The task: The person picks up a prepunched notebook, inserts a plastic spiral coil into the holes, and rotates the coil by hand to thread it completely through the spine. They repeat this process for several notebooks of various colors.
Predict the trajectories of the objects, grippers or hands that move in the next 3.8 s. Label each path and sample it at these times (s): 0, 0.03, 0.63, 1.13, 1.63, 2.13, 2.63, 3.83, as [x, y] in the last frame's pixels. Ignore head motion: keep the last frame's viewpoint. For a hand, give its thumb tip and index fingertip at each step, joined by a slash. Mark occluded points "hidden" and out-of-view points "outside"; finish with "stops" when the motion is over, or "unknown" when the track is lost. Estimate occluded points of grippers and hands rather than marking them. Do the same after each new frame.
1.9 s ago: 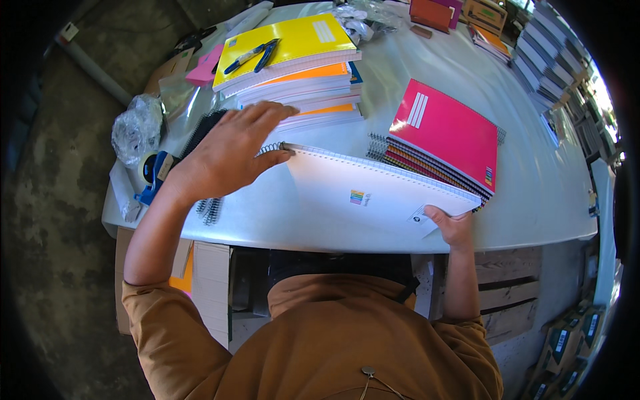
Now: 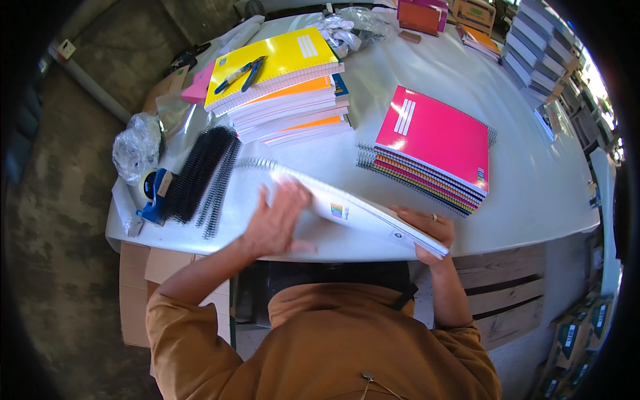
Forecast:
white notebook: [350, 212] [350, 216] [350, 228] [341, 230] [339, 234] [352, 219] [331, 206] [313, 179]
black spiral coil: [256, 164] [252, 176] [255, 188] [272, 192] [274, 211] [288, 165] [287, 185] [313, 160]
left hand: [309, 248]/[293, 191] [301, 245]/[276, 193] [294, 229]/[248, 178] [292, 238]/[238, 191] [315, 250]/[273, 204] [341, 187]/[296, 136] [333, 284]/[343, 227] [398, 246]/[402, 184]
right hand: [400, 234]/[400, 213] [397, 236]/[396, 216] [388, 247]/[388, 228] [372, 256]/[370, 234] [371, 254]/[369, 234] [373, 233]/[369, 210] [361, 247]/[358, 222] [355, 219]/[358, 193]

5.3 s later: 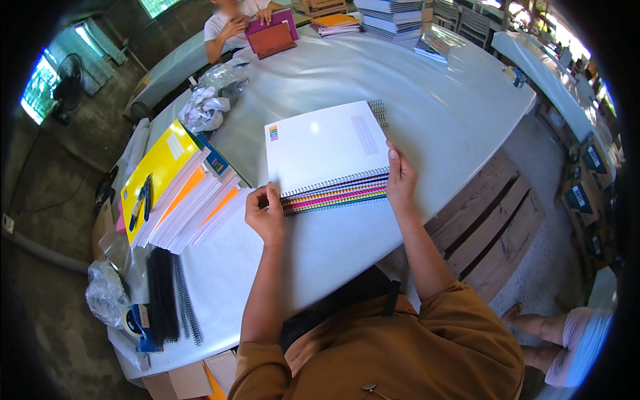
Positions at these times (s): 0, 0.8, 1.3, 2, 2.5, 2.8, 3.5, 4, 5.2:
white notebook: [326, 147] [283, 184] stops
yellow notebook: [158, 175] [158, 175] [161, 165] [149, 168] [143, 175] [145, 172] [151, 128] [209, 224] [268, 252]
left hand: [272, 185]/[268, 187] [173, 182]/[169, 176] [171, 175]/[169, 169] [160, 158]/[159, 156] [162, 159]/[161, 156] [163, 158]/[162, 155] [132, 178]/[140, 181] [196, 268]/[183, 253] [164, 286]/[165, 272]
right hand: [392, 151]/[388, 142] [397, 162]/[404, 142] [401, 163]/[407, 144] [175, 135]/[193, 132] [188, 139]/[189, 136] [175, 133]/[182, 133] [152, 79]/[154, 66] [289, 143]/[286, 120] [321, 224]/[312, 212]

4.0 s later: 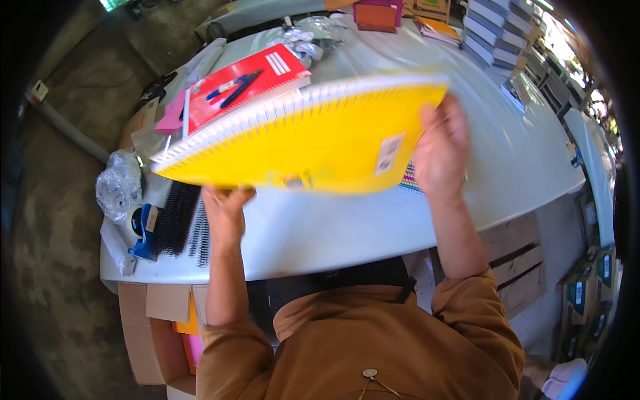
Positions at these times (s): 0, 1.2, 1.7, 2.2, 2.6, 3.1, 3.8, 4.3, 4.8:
yellow notebook: [305, 140] [329, 197] [328, 199] [328, 205] [329, 207] [327, 214] [322, 241] [313, 234] [319, 225]
black spiral coil: hidden [212, 226] [233, 178] [213, 200] [228, 189] [244, 186] [233, 216] [223, 220] [238, 194]
left hand: [251, 184]/[241, 164] [198, 192]/[205, 179] [224, 178]/[231, 190] [235, 199]/[233, 176] [237, 195]/[237, 179] [251, 206]/[244, 169] [241, 239]/[183, 201] [305, 272]/[252, 223] [297, 254]/[256, 202]
right hand: [422, 105]/[422, 87] [389, 193]/[385, 178] [388, 197]/[385, 179] [389, 200]/[387, 184] [384, 210]/[379, 198] [382, 218]/[372, 202] [368, 252]/[361, 231] [362, 259]/[354, 240] [370, 234]/[366, 217]

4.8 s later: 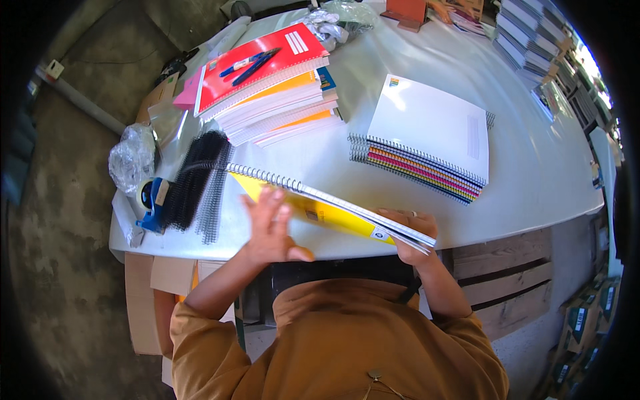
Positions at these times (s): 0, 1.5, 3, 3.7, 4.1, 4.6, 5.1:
yellow notebook: [325, 211] [329, 226] [335, 211] [313, 193] [307, 192] [353, 220] [407, 57]
black spiral coil: [245, 171] [275, 192] [238, 164] [285, 181] [317, 210] [422, 107] [482, 48]
left hand: [300, 238]/[263, 181] [307, 244]/[262, 187] [340, 195]/[310, 180] [361, 264]/[361, 217] [384, 276]/[382, 208] [362, 216]/[365, 203] [379, 116]/[355, 92]
right hand: [379, 227]/[376, 209] [361, 242]/[359, 218] [350, 231]/[344, 203] [344, 232]/[337, 200] [340, 235]/[331, 202] [341, 223]/[339, 205] [497, 139]/[491, 120]

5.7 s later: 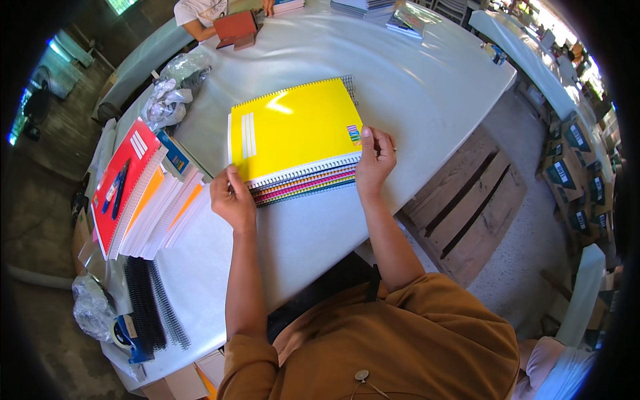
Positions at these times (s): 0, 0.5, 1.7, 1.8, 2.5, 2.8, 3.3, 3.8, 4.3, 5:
red notebook: [124, 183] [124, 183] [285, 256] [252, 278] [254, 262] [255, 259] [260, 245] [258, 242] [257, 244] [262, 254]
left hand: [233, 166]/[230, 168] [233, 168]/[234, 177] [228, 301]/[216, 293] [214, 291]/[185, 273] [236, 297]/[230, 288] [166, 284]/[156, 280] [146, 278]/[145, 283] [152, 287]/[161, 282] [151, 276]/[168, 282] [158, 281]/[149, 270]
right hand: [363, 131]/[366, 124] [354, 133]/[358, 126] [239, 286]/[218, 223] [249, 268]/[253, 258] [277, 248]/[269, 235] [286, 246]/[270, 233] [294, 233]/[281, 216] [295, 225]/[288, 203] [299, 229]/[287, 217] [300, 239]/[288, 227]

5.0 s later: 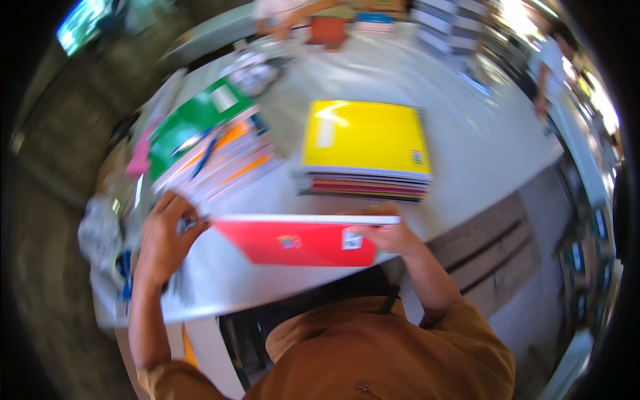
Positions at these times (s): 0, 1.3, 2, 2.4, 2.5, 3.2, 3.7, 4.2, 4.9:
red notebook: [300, 240] [296, 254] [286, 261] [280, 253] [290, 248] [289, 269] [289, 255] [267, 286] [294, 233]
black spiral coil: [192, 222] [201, 232] [171, 236] [183, 235] [212, 238] [206, 248] [208, 244] [158, 268] [172, 236]
left hand: [200, 227]/[195, 213] [229, 245]/[195, 207] [257, 271]/[188, 240] [265, 275]/[214, 247] [215, 232]/[196, 220] [272, 275]/[210, 246] [224, 240]/[194, 219] [215, 180]/[209, 181] [229, 178]/[220, 195]
right hand: [352, 232]/[345, 218] [349, 255]/[334, 234] [339, 264]/[329, 245] [336, 249]/[327, 234] [340, 246]/[334, 232] [333, 273]/[322, 252] [337, 255]/[329, 238] [306, 295]/[285, 290] [340, 225]/[338, 213]

